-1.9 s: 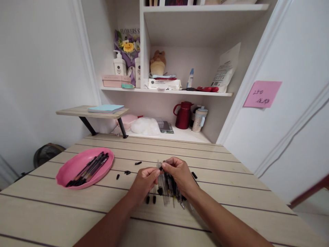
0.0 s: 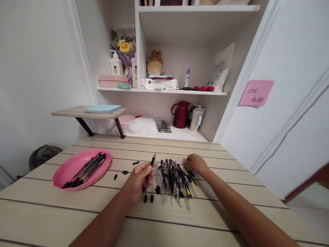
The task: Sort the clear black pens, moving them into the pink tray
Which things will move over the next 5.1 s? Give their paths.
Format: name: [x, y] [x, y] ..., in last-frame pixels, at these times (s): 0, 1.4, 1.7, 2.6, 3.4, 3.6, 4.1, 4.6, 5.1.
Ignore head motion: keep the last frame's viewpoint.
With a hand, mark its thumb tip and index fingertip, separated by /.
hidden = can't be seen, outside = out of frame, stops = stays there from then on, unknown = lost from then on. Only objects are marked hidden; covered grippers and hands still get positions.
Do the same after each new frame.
clear black pen: [150, 169] [141, 167] [142, 167] [155, 174] [154, 176] [154, 174] [153, 175] [106, 155] [96, 161]
clear pen cap with black clip: hidden hidden [172, 162] [171, 151] [163, 161] [161, 163] [161, 165] [114, 147] hidden
left hand: [152, 167]/[155, 166] [145, 164]/[143, 163] [146, 166]/[144, 163] [157, 172]/[160, 174] [156, 174]/[158, 181] [158, 174]/[158, 183] [155, 173]/[159, 168] [109, 158]/[112, 155] [105, 161]/[108, 155]
right hand: [186, 162]/[188, 165] [178, 162]/[179, 162] [173, 162]/[174, 159] [172, 150]/[170, 152] [163, 159]/[162, 160] [161, 161]/[160, 163] [159, 163]/[158, 166] [184, 165]/[182, 167] [189, 168]/[188, 170]

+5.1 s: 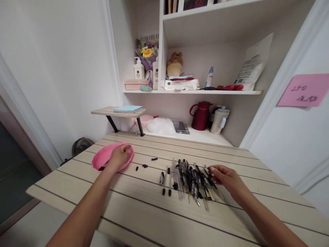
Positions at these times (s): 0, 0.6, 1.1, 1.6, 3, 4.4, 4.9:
clear black pen: [165, 180] [165, 180] [165, 180] [167, 177] [178, 168] [174, 165] [174, 165]
black ink refill: hidden hidden hidden [215, 182] [199, 150] [175, 158] [176, 157]
left hand: [130, 153]/[132, 148] [165, 173]/[165, 175] [167, 169]/[165, 172] [166, 169]/[164, 171] [179, 171]/[180, 171] [174, 165]/[175, 164] [174, 164]/[176, 164]
right hand: [210, 169]/[208, 171] [210, 170]/[209, 172] [214, 168]/[214, 172] [218, 183]/[219, 186] [194, 154]/[193, 154] [207, 148]/[204, 149] [214, 175]/[212, 173]

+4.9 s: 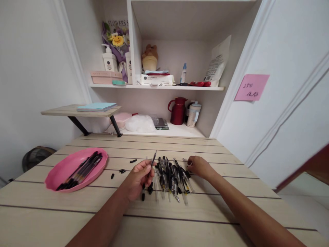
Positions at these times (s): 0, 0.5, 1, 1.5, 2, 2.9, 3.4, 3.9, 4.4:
black ink refill: [154, 158] [157, 164] [159, 164] hidden hidden hidden hidden hidden hidden
black pen grip: [188, 167] [167, 150] [164, 156] [159, 163] [158, 161] [157, 164] stops
silver pen tip: hidden hidden hidden hidden [183, 159] [184, 157] [164, 150] [159, 158] [159, 160]
left hand: [152, 166]/[155, 165] [156, 169]/[158, 170] [156, 171]/[158, 171] [156, 170]/[158, 171] [154, 168]/[155, 166] [155, 167]/[158, 169] [154, 166]/[156, 168] [154, 167]/[155, 173] [155, 168]/[157, 170]
right hand: [191, 168]/[189, 166] [170, 149]/[168, 147] [164, 156]/[165, 154] [161, 161]/[159, 160] [158, 162]/[159, 164] [185, 158]/[183, 160] [165, 151]/[164, 149] [160, 159]/[158, 153] [158, 161]/[161, 162]

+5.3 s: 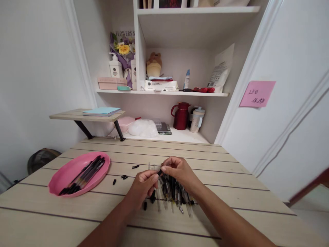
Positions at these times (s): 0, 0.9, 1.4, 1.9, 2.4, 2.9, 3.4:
clear black pen: [155, 177] [155, 177] [150, 172] [143, 172] [146, 172] [154, 181] [156, 181]
black pen grip: [160, 172] [159, 171] [155, 166] [146, 160] [150, 162] [161, 168] [161, 172]
silver pen tip: [163, 169] [163, 168] [158, 162] [147, 155] [152, 155] [163, 163] hidden
clear pen cap with black clip: hidden hidden hidden hidden [186, 181] [175, 154] [164, 165]
left hand: [158, 175]/[159, 180] [158, 175]/[160, 178] [153, 170]/[156, 171] [145, 165]/[149, 168] [149, 167]/[153, 163] [157, 177]/[162, 172] [158, 176]/[160, 184]
right hand: [163, 170]/[163, 167] [164, 170]/[162, 166] [163, 167]/[162, 161] [184, 162]/[184, 164] [188, 182]/[192, 187] [175, 153]/[173, 151] [163, 164]/[162, 163]

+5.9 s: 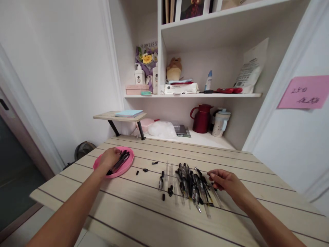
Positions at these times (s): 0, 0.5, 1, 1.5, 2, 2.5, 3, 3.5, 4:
clear pen barrel with black end: [165, 185] [165, 185] [165, 185] [171, 181] [172, 174] [170, 166] [166, 172] [163, 167] [162, 166]
right hand: [210, 175]/[209, 177] [208, 174]/[207, 176] [213, 172]/[213, 173] [210, 175]/[210, 178] [211, 177]/[211, 179] [203, 178]/[202, 179] [193, 208]/[191, 208] [199, 181]/[197, 182] [180, 171]/[184, 171]

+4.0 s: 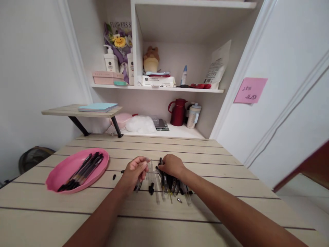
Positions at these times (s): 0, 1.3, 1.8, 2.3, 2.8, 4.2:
clear pen barrel with black end: [141, 174] [145, 175] [147, 177] [149, 177] [150, 175] [141, 167]
black ink refill: hidden [161, 168] [170, 145] [168, 149] [157, 159] [144, 154]
left hand: [148, 163]/[149, 162] [150, 167]/[152, 165] [152, 170]/[155, 168] [154, 173]/[156, 170] [153, 170]/[156, 167] [145, 163]/[147, 156]
right hand: [161, 167]/[164, 167] [162, 163]/[162, 168] [175, 139]/[174, 144] [172, 142]/[172, 146] [160, 152]/[161, 157] [164, 163]/[166, 166]

